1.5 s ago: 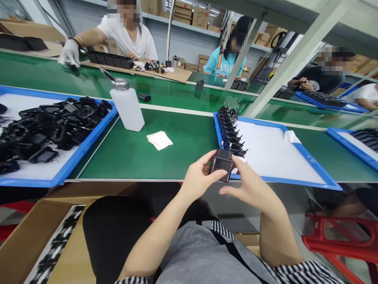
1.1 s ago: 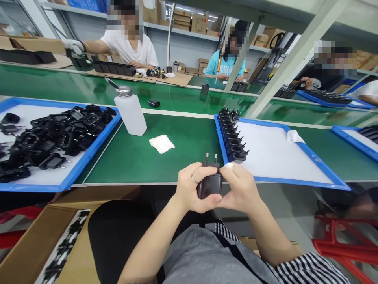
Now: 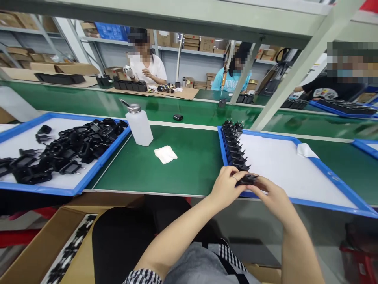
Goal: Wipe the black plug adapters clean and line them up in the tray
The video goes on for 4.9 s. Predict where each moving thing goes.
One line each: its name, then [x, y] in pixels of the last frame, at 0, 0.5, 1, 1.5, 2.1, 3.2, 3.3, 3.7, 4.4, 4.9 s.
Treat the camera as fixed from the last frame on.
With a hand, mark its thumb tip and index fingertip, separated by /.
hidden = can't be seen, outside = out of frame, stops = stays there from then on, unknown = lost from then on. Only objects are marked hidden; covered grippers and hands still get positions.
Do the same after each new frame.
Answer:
white wiping cloth: [165, 155] [165, 155] [165, 155] [165, 155] [163, 156] [165, 160] [165, 160] [163, 159] [136, 152] [159, 152]
black adapter body: [178, 118] [178, 118] [159, 134] [140, 149] [128, 166] [132, 165] stops
left hand: [248, 185]/[248, 173] [248, 187]/[242, 178] [182, 185]/[180, 178] [140, 172]/[135, 163] [137, 171]/[129, 162] [122, 171]/[120, 163] [95, 167]/[95, 160] [82, 161]/[87, 157] [140, 170]/[134, 165] [125, 171]/[120, 162]
right hand: [250, 183]/[247, 176] [200, 123]/[204, 121] [184, 121]/[189, 116] [148, 158]/[140, 151] [163, 157]/[163, 152] [159, 151]/[158, 141] [161, 148]/[161, 137] [156, 155]/[156, 152] [137, 155]/[134, 155] [151, 148]/[150, 149]

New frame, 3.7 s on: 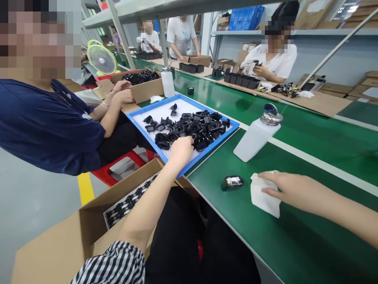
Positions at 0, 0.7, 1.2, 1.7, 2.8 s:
white wiping cloth: [265, 195] [240, 167] [270, 186] [268, 182] [280, 174]
black pronged adapter cap: hidden hidden hidden [199, 149] [232, 177]
left hand: [190, 147]/[193, 144] [234, 191]/[228, 178] [219, 181]/[218, 167] [193, 152]/[196, 150] [232, 185]/[229, 172]
right hand: [263, 186]/[256, 177] [241, 173]/[235, 169] [266, 177]/[256, 172] [246, 162]/[242, 162] [235, 180]/[227, 173]

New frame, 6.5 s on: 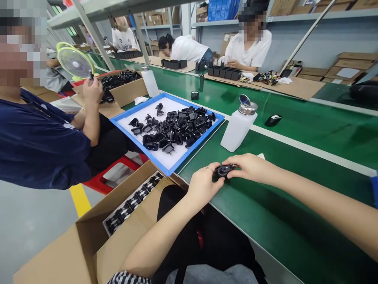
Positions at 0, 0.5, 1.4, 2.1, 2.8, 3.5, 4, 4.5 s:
black adapter body: [222, 174] [226, 169] [225, 171] [224, 172] [227, 169] [377, 252] outside hidden
black pronged adapter cap: [225, 169] [227, 166] [226, 168] [225, 167] [228, 167] outside outside hidden
black adapter body: [273, 121] [273, 121] [273, 121] [273, 121] [331, 148] [292, 186] stops
left hand: [222, 177]/[220, 165] [226, 176]/[218, 171] [223, 174]/[217, 165] [225, 175]/[220, 163] [237, 167]/[237, 169] [362, 255]/[358, 219] [259, 203]/[256, 197] [252, 211]/[256, 208]
right hand: [228, 174]/[223, 167] [228, 176]/[227, 170] [228, 173]/[227, 169] [254, 170]/[249, 159] [294, 150]/[301, 147] outside/[366, 227] outside unknown

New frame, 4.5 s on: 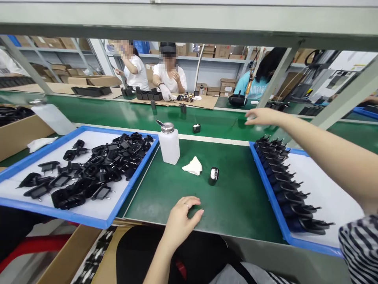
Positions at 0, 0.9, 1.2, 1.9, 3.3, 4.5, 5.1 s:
white wiping cloth: [193, 166] [193, 166] [193, 166] [195, 169] [168, 184] [176, 170] [173, 183]
black adapter body: [214, 176] [213, 175] [200, 182] [168, 181] hidden [167, 184] hidden
black adapter body: [197, 128] [219, 148] [203, 164] [170, 188] hidden [174, 186] hidden
left hand: [200, 210]/[202, 205] [217, 182]/[210, 175] [199, 187]/[196, 179] [183, 190]/[157, 171] [179, 193]/[152, 171] [178, 194]/[163, 164] [177, 195]/[163, 167]

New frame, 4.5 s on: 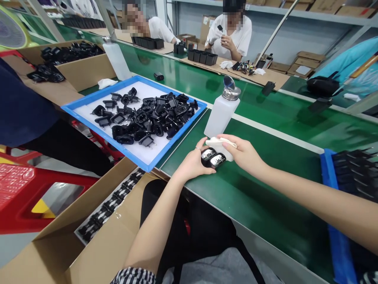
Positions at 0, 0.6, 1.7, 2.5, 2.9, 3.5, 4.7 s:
white wiping cloth: [222, 146] [213, 158] [243, 143] [221, 163] [239, 159] stops
black adapter body: [208, 156] hidden [207, 154] [210, 156] [208, 154] [208, 154] [215, 150]
black pronged adapter cap: hidden hidden hidden hidden hidden [183, 132] [217, 137]
left hand: [215, 171]/[206, 134] [213, 171]/[205, 137] [215, 168]/[205, 142] [216, 170]/[211, 149] [177, 143]/[178, 132] [178, 125]/[181, 127] [215, 141]/[217, 130]
right hand: [223, 141]/[214, 136] [216, 174]/[203, 168] [245, 133]/[238, 132] [231, 168]/[217, 166] [241, 138]/[240, 136] [192, 134]/[188, 127] [218, 139]/[213, 130]

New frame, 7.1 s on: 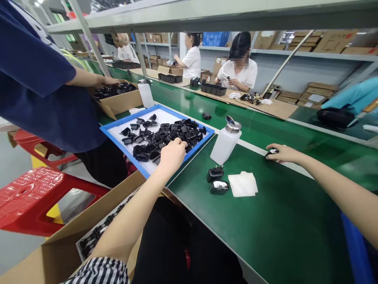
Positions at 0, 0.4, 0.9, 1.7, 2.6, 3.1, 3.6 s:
black adapter body: [215, 174] [215, 174] [215, 174] [215, 174] outside outside outside
black adapter body: [219, 188] [219, 188] [218, 187] [224, 186] outside outside outside
black pronged adapter cap: [216, 170] [216, 170] [216, 170] [216, 170] outside outside outside
black pronged adapter cap: hidden hidden [224, 184] [225, 183] outside outside outside
black adapter body: [272, 153] [268, 159] [263, 167] stops
left hand: [184, 148]/[186, 146] [217, 180]/[223, 186] [219, 193]/[217, 178] [218, 194]/[216, 184] [254, 217]/[246, 166] [228, 211]/[223, 205] [229, 212]/[227, 207]
right hand: [261, 154]/[262, 152] [244, 177]/[238, 162] [227, 186]/[224, 182] [225, 191]/[223, 184] outside outside outside

